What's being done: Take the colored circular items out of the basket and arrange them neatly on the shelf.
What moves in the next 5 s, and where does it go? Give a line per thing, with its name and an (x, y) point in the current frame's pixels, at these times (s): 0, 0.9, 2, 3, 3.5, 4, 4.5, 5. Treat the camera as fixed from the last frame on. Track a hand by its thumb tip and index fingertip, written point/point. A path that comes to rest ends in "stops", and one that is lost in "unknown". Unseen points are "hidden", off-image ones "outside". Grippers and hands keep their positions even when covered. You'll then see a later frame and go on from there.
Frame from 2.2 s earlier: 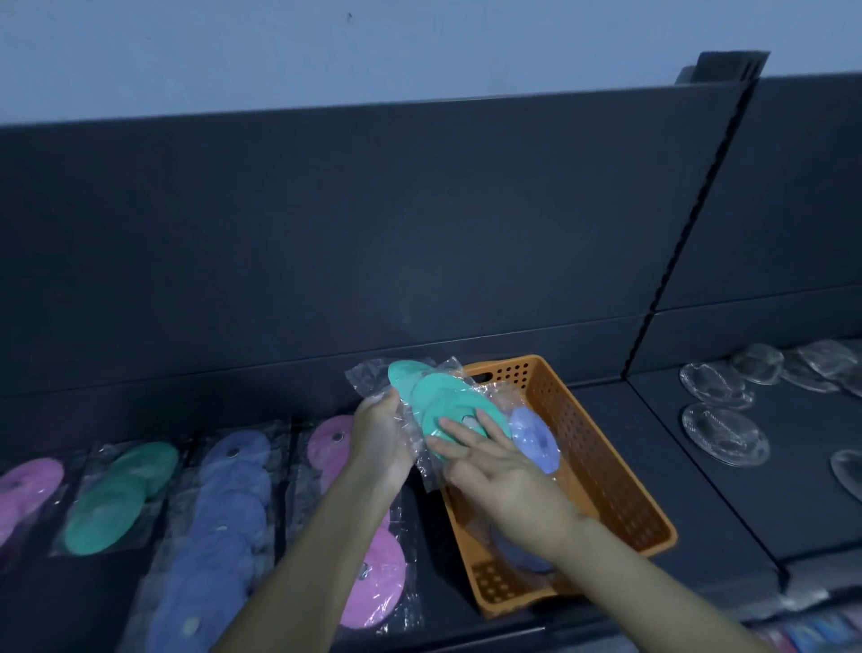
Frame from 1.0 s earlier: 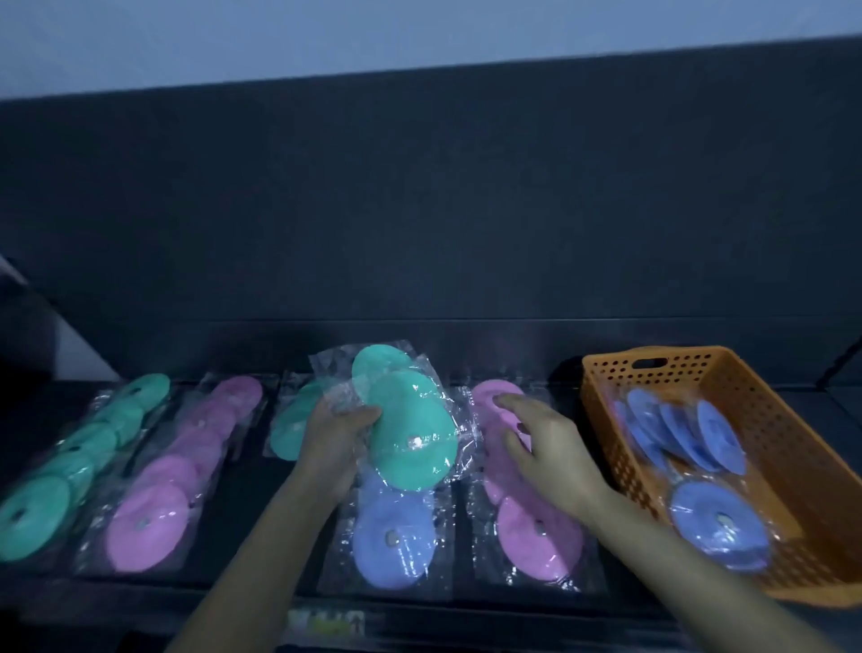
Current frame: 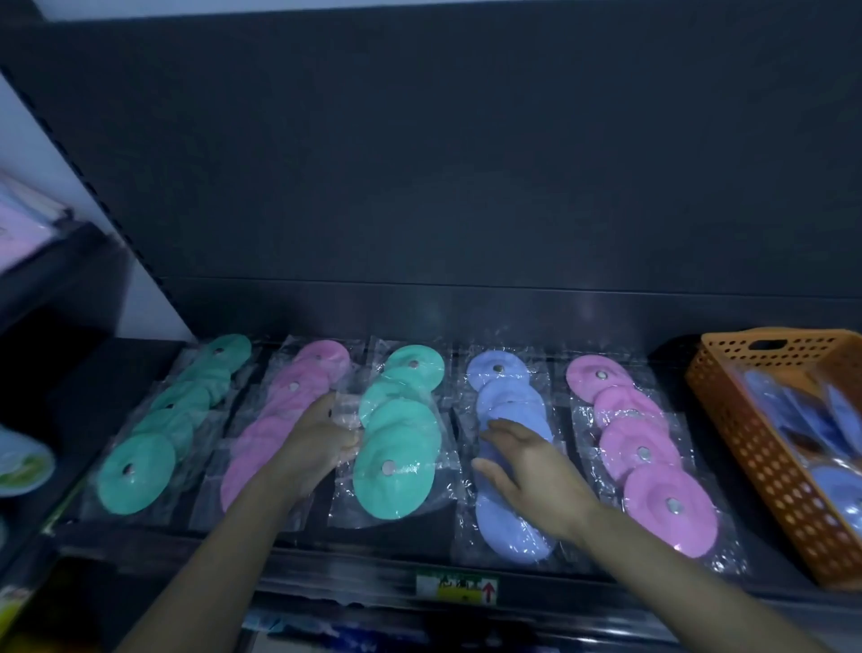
bunch of wrapped green discs: (396, 458) (391, 482) (395, 492) (406, 466) stops
wrapped pink disc: hidden hidden hidden hidden (800, 392) (843, 413) outside outside
bunch of wrapped blue discs: (801, 411) (801, 411) (801, 411) (801, 411) (807, 419) (828, 402) outside outside
left hand: (361, 440)/(363, 405) (339, 425)/(338, 392) (415, 463)/(413, 413) (697, 437)/(691, 406) (811, 428)/(799, 371) (847, 432)/(832, 393) outside outside
right hand: (475, 457)/(478, 429) (417, 502)/(416, 434) (489, 491)/(506, 424) (840, 470)/(822, 446) (791, 453)/(789, 385) outside outside outside

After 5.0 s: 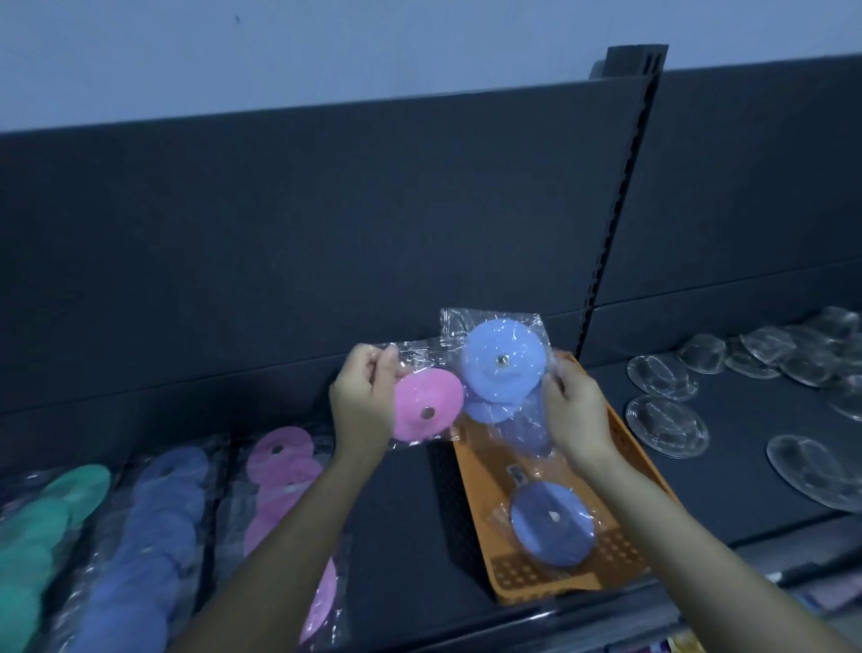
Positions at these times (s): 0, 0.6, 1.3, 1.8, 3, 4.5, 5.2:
wrapped pink disc: (426, 405) (271, 478) (252, 546) (281, 584) (279, 598) stops
bunch of wrapped blue discs: (504, 381) (386, 442) (383, 490) (408, 510) stops
left hand: (386, 351)/(391, 373) (204, 449)/(211, 467) (194, 551)/(209, 523) (244, 594)/(229, 592) (242, 589)/(241, 575) (291, 528)/(291, 487) (484, 477)/(481, 470)
right hand: (550, 377)/(531, 386) (427, 430)/(410, 435) (397, 488)/(401, 435) (293, 643)/(287, 559) (313, 576)/(326, 527) (397, 507)/(386, 489) (538, 522)/(545, 481)

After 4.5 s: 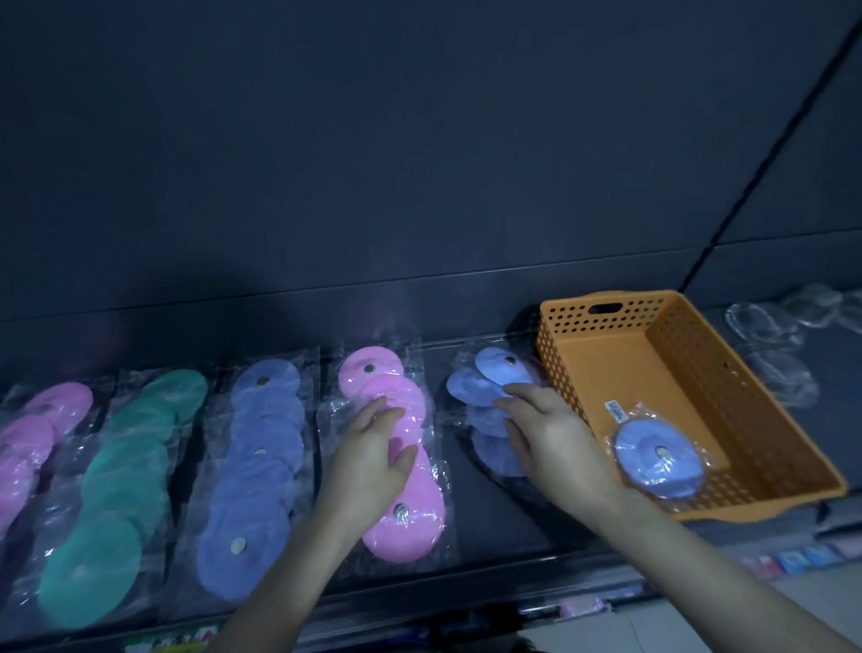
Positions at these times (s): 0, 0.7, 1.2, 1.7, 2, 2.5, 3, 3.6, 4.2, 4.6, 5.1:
wrapped blue disc: (659, 456) (653, 463) (714, 437) (769, 341) (711, 325) (592, 382) (599, 417) (597, 384) (603, 375) (602, 387) (595, 392)
wrapped blue disc: (505, 366) (505, 366) (505, 366) (505, 366) (505, 366) (507, 368) (541, 363) (539, 342) (577, 349) (579, 352) (562, 356)
wrapped blue disc: (474, 388) (474, 388) (474, 388) (474, 388) (474, 388) (504, 394) (537, 401) (521, 385) (511, 378) (505, 358) (498, 354)
orange plastic basket: (673, 404) (649, 412) (702, 397) (756, 389) (768, 385) stops
left hand: (407, 442)/(402, 404) (602, 410)/(595, 403) (662, 398)/(665, 388) (715, 370)/(698, 362) (617, 357)/(594, 341) (504, 366)/(466, 370) (516, 359)/(508, 369) (497, 347)/(501, 350) (463, 366)/(475, 350) (479, 340)/(483, 331) (495, 363)/(485, 335)
right hand: (517, 431)/(505, 413) (646, 457)/(649, 420) (724, 399)/(723, 396) (802, 314)/(821, 317) (748, 296)/(766, 294) (629, 358)/(626, 341) (627, 379)/(623, 374) (591, 357)/(592, 362) (604, 356)/(612, 363) (615, 361)/(606, 369) (600, 358)/(590, 367)

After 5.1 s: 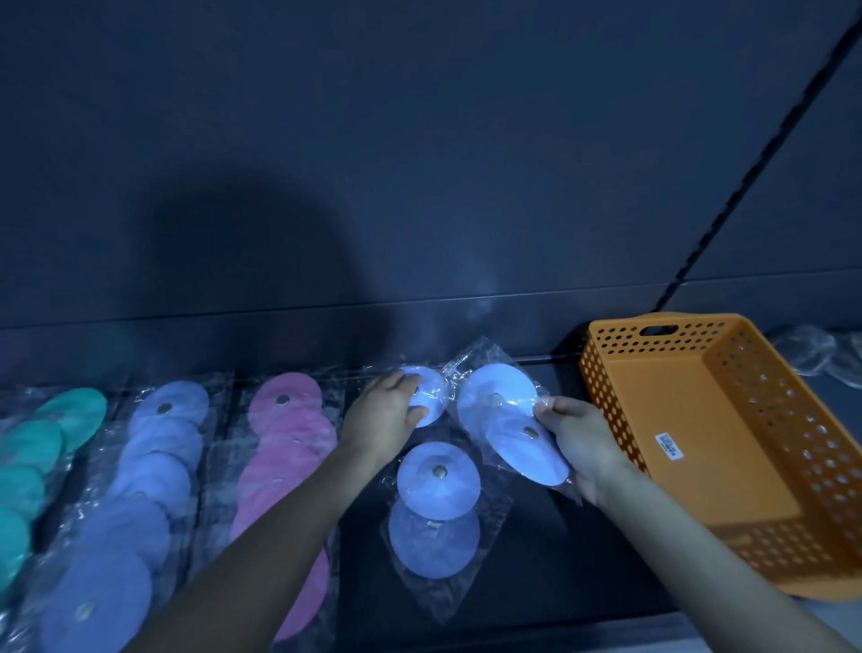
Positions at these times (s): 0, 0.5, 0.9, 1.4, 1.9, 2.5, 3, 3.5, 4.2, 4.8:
bunch of wrapped blue discs: (436, 508) (436, 508) (436, 508) (436, 508) (436, 508) (515, 503) (528, 500) (545, 461) (468, 448) (458, 483)
wrapped blue disc: (527, 446) (513, 472) (491, 499) (476, 503) (446, 512) (438, 528) (438, 528) (419, 525) stops
wrapped blue disc: (496, 400) (468, 422) (419, 434) (418, 426) stops
left hand: (423, 401)/(418, 367) (420, 365)/(431, 379) (374, 418)/(376, 407) (360, 415)/(362, 400) (412, 467)/(394, 446) (380, 464)/(373, 486) (442, 507)/(436, 439) (439, 488)/(404, 428) (407, 447)/(406, 445) (422, 463)/(404, 458)
right hand: (535, 407)/(523, 416) (509, 412)/(494, 423) (499, 423)/(492, 431) (486, 408)/(483, 420) (520, 454)/(501, 438) (570, 452)/(554, 456) (552, 432)/(561, 452) (587, 404)/(572, 412) (527, 442)/(527, 445) (500, 468)/(524, 429)

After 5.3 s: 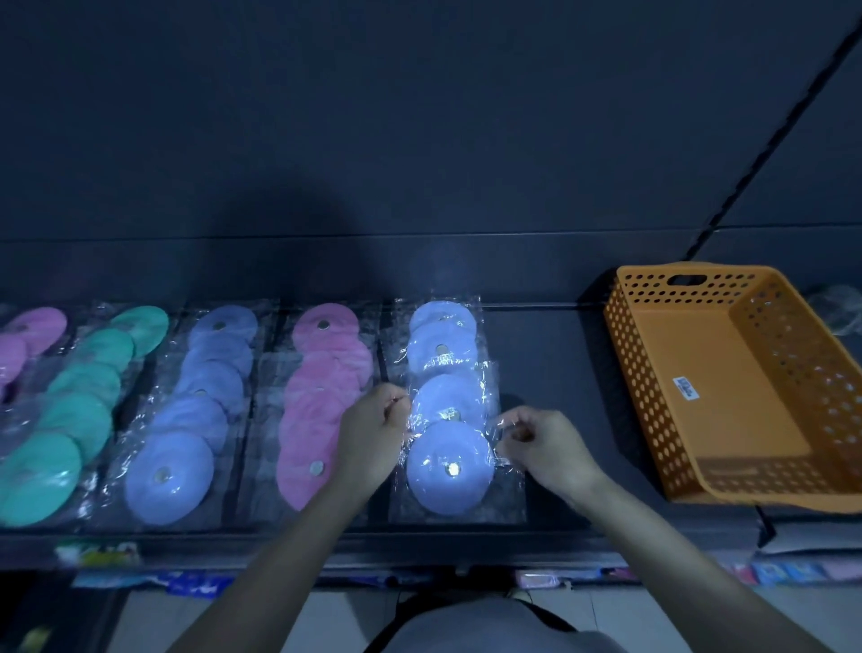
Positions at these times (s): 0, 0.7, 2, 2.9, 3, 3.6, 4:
wrapped blue disc: (448, 400) (448, 400) (448, 400) (450, 374) (450, 374) (444, 381) (444, 381)
left hand: (402, 402)/(412, 407) (410, 393)/(400, 393) (408, 397)/(416, 391) (435, 363)/(427, 342) (433, 367)/(423, 338) (359, 399)/(340, 357) (370, 398)/(359, 370)
right hand: (505, 451)/(494, 439) (512, 441)/(506, 438) (440, 484)/(457, 404) (467, 353)/(471, 350) (462, 357)/(471, 356) (433, 438)/(446, 375) (440, 423)/(456, 373)

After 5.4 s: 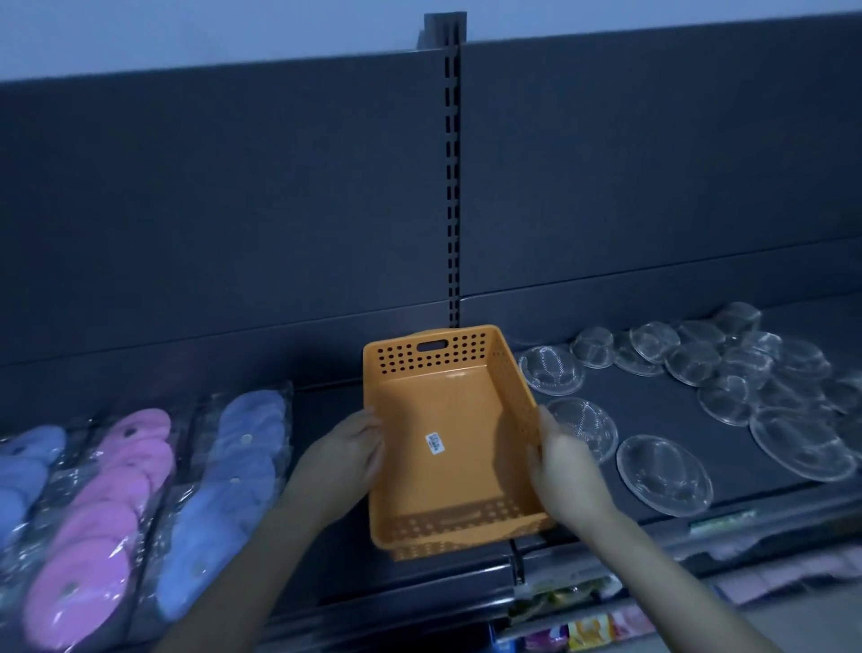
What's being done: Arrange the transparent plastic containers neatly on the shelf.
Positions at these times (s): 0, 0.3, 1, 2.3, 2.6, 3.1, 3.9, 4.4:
orange plastic basket: (455, 439) (411, 448) (380, 420) stops
large clear round container: (664, 474) (664, 474) (661, 464) (760, 409) (777, 402) (808, 391) (803, 397) (803, 397)
medium clear round container: (582, 429) (582, 429) (582, 429) (673, 406) (696, 404) (734, 397) (722, 399) (722, 399)
small clear cup: (594, 347) (594, 347) (594, 347) (594, 347) (594, 347) (594, 347) (605, 350) (661, 320)
small clear cup: (655, 341) (655, 341) (655, 341) (655, 341) (655, 341) (655, 341) (659, 342) (726, 313)
large clear round container: (801, 444) (801, 444) (801, 444) (860, 413) outside outside outside outside
right hand: (541, 443)/(534, 417) (481, 449)/(490, 414) (641, 463)/(643, 435) (748, 430)/(736, 387) (769, 423)/(754, 375) (804, 411)/(783, 365) (677, 346)/(666, 311) (741, 319)/(742, 288)

